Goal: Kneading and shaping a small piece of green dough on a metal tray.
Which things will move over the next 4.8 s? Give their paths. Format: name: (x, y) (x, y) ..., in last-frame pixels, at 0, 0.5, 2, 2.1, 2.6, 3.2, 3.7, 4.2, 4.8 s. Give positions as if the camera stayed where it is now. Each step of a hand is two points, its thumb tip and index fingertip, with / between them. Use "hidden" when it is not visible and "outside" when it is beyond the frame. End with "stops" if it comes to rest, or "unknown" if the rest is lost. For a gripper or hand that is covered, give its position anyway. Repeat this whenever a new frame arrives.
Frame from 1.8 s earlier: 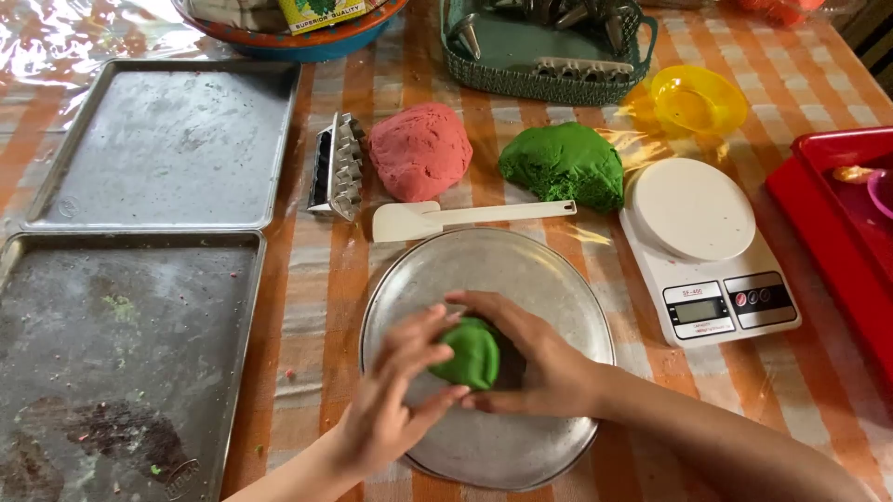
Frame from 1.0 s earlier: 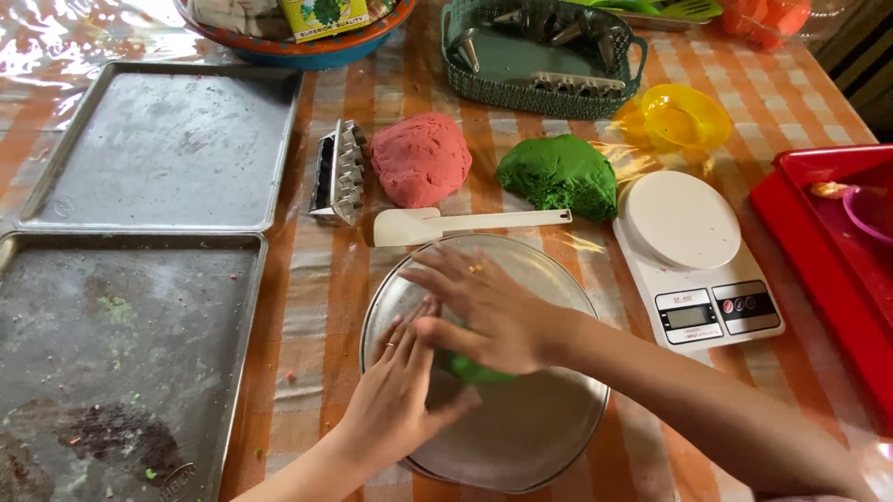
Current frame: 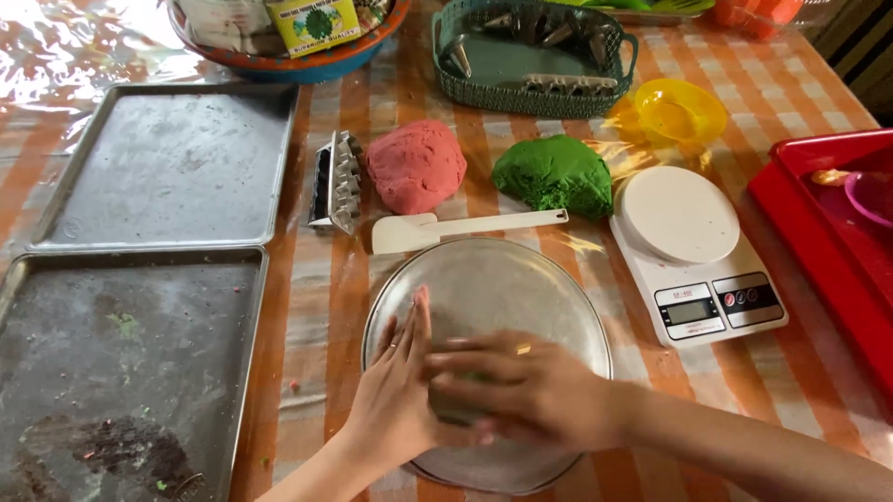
small green dough ball: (467, 390) (448, 337) (458, 372) (493, 370) (466, 360) (438, 350) (513, 306) (526, 347) (500, 356)
left hand: (493, 445)/(420, 300) (488, 445)/(431, 317) (387, 373)/(400, 320) (382, 371)/(402, 320) (398, 378)/(404, 320) (391, 371)/(402, 321) stops
right hand: (478, 430)/(438, 390) (417, 364)/(393, 324) (445, 405)/(422, 373) (485, 419)/(462, 395) (418, 399)/(422, 376) (402, 369)/(403, 321) (497, 273)/(481, 277) (517, 386)/(498, 343) (506, 414)/(479, 400)

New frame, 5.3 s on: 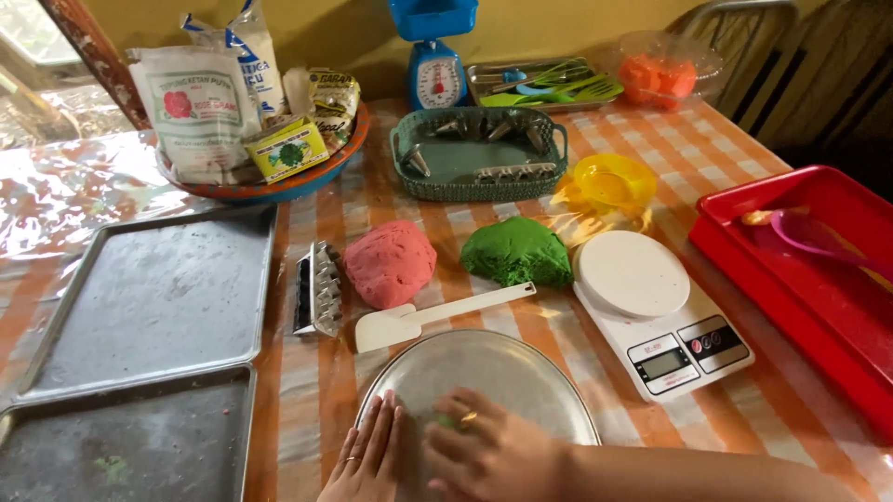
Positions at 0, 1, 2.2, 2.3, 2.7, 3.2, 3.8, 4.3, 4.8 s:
small green dough ball: (452, 427) (471, 441) hidden hidden (480, 401) (494, 434) (497, 450) (505, 403) (487, 412)
left hand: (429, 477)/(397, 410) outside/(403, 415) (415, 492)/(403, 410) outside/(406, 411) outside/(406, 412) outside/(407, 410) outside/(412, 413) outside/(415, 412) outside/(413, 411)
right hand: (426, 481)/(430, 444) (458, 479)/(443, 452) (410, 445)/(431, 449) outside/(448, 501) (441, 390)/(455, 393) (469, 445)/(455, 437) (478, 475)/(471, 460) (513, 444)/(484, 382) (491, 462)/(466, 379)

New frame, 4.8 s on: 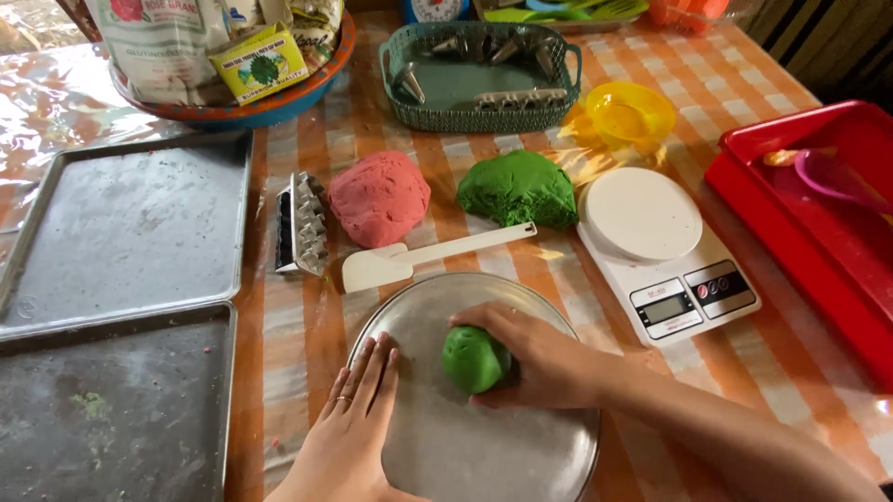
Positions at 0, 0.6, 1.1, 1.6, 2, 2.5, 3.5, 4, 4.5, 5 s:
small green dough ball: (474, 358) (476, 362) (475, 364) (465, 374) (463, 375) (464, 376) (464, 379) (463, 381) (463, 385) (504, 373)
right hand: (477, 408)/(453, 324) (479, 358)/(471, 347) (485, 363)/(469, 354) (483, 368)/(467, 359) (485, 368)/(463, 348) (491, 361)/(477, 362) (480, 359)/(451, 305) (468, 380)/(440, 318) (474, 433)/(434, 353) (508, 429)/(468, 351)

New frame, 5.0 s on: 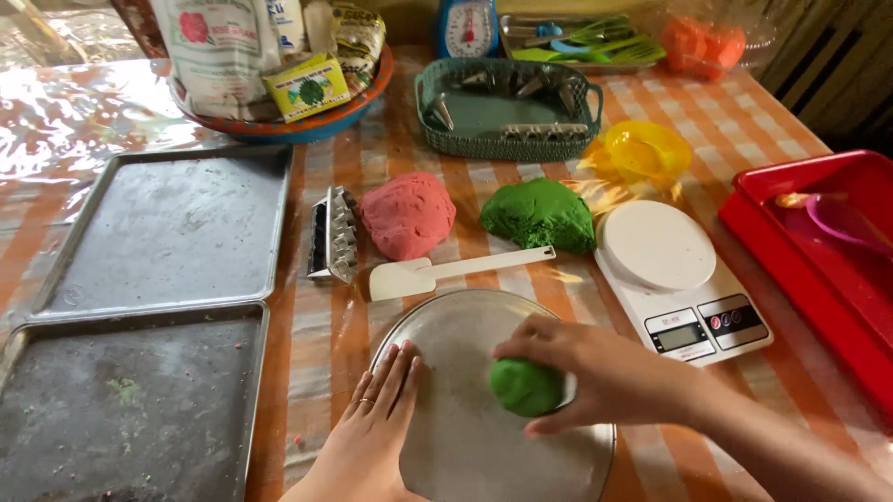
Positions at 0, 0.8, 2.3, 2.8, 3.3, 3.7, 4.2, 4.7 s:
small green dough ball: (526, 383) hidden (513, 432) (510, 436) (493, 448) (478, 379) (505, 376) (509, 379)
left hand: outside/(418, 364) (440, 464)/(422, 364) (452, 498)/(420, 361) (449, 490)/(418, 359) (419, 449)/(415, 361) stops
right hand: (528, 438)/(492, 361) (415, 383)/(438, 388) (484, 453)/(482, 440) (479, 458)/(472, 444) (463, 456)/(464, 451) (470, 368)/(448, 357) (485, 366)/(473, 368) (470, 385)/(472, 382)

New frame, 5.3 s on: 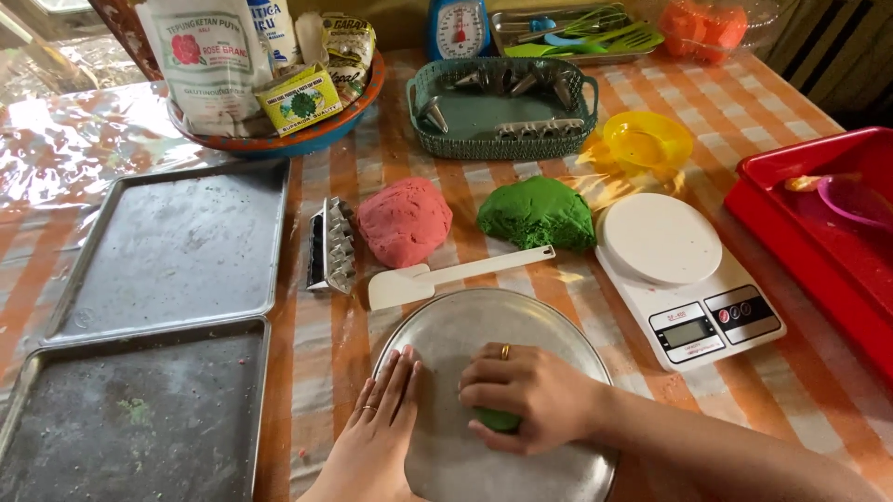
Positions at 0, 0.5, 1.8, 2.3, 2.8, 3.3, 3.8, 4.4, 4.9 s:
small green dough ball: (500, 410) (503, 439) (514, 436) (485, 391) (617, 402) (487, 424) (517, 415) (501, 402) (494, 404)
left hand: (455, 497)/(420, 368) (422, 438)/(417, 369) (415, 438)/(417, 370) (410, 432)/(413, 370) (399, 424)/(411, 369) (404, 426)/(411, 371) (401, 425)/(412, 374) (431, 450)/(413, 370) (407, 426)/(411, 371)
right hand: (465, 424)/(465, 405) (468, 452)/(467, 437) (480, 451)/(477, 434) (473, 437)/(461, 429) (613, 476)/(638, 433) (460, 467)/(465, 409) (479, 426)/(478, 408) (481, 415)/(485, 402) (472, 413)/(480, 400)

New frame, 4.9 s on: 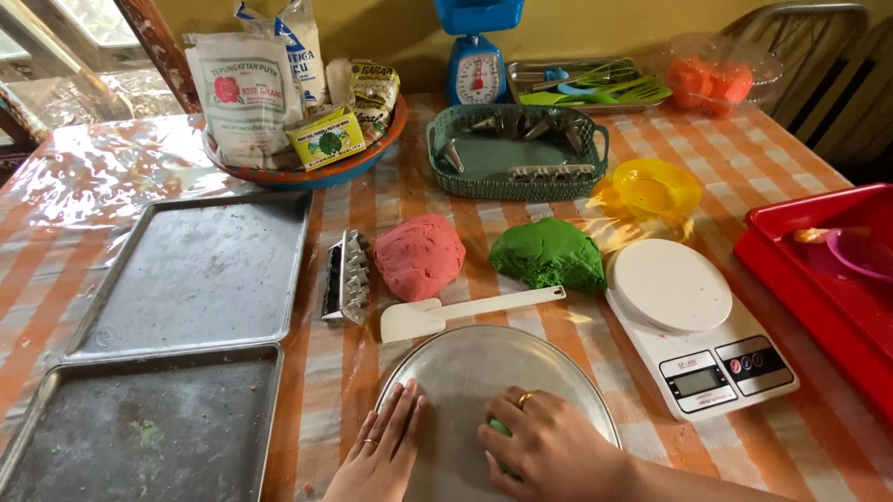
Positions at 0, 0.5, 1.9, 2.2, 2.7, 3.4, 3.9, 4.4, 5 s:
small green dough ball: (508, 442) (506, 444) (551, 436) (496, 462) (523, 468) (510, 469) (503, 466) (496, 454) (509, 434)
left hand: (416, 461)/(424, 404) (425, 464)/(423, 406) (426, 461)/(426, 408) (409, 453)/(424, 403) (423, 460)/(423, 403) (430, 464)/(424, 404) (422, 464)/(424, 405) (410, 453)/(422, 404) (441, 476)/(427, 403)
right hand: (485, 450)/(493, 438) (483, 452)/(494, 442) (509, 439)/(508, 423) (469, 481)/(487, 476) (504, 419)/(489, 426) outside/(492, 495) (475, 484)/(473, 455) (479, 483)/(445, 462) (508, 464)/(473, 450)

